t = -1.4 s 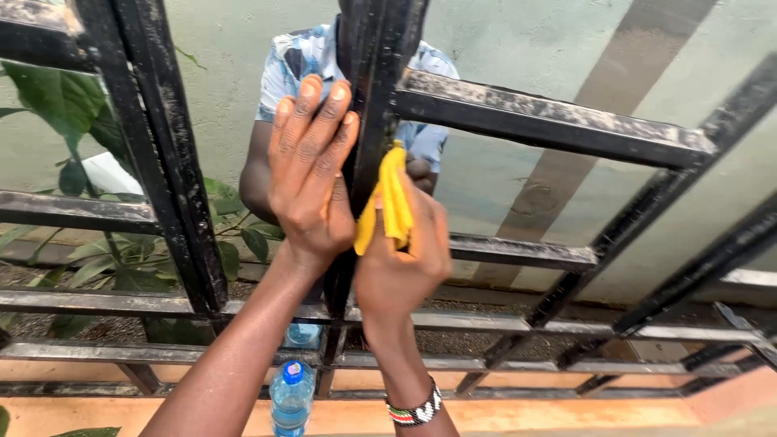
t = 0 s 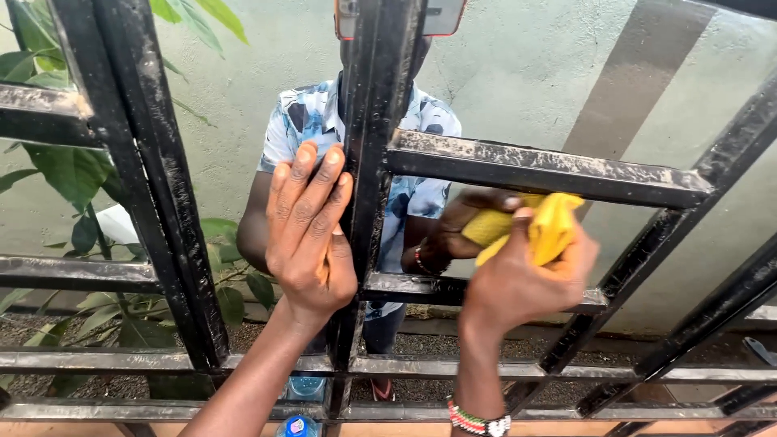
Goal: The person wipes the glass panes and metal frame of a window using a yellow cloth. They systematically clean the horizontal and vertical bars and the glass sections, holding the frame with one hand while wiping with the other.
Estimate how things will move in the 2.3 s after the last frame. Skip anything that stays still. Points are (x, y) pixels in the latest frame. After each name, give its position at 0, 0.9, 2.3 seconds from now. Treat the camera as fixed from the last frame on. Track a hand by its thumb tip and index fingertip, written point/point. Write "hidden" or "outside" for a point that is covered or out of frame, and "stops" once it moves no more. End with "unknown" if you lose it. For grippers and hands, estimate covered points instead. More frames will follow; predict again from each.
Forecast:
yellow cloth: (546, 229) (390, 277) (728, 191)
left hand: (323, 220)/(350, 176) (311, 216)/(344, 177) (422, 315)/(430, 286)
right hand: (527, 207)/(549, 216) (401, 283)/(381, 256) (708, 199)/(712, 172)

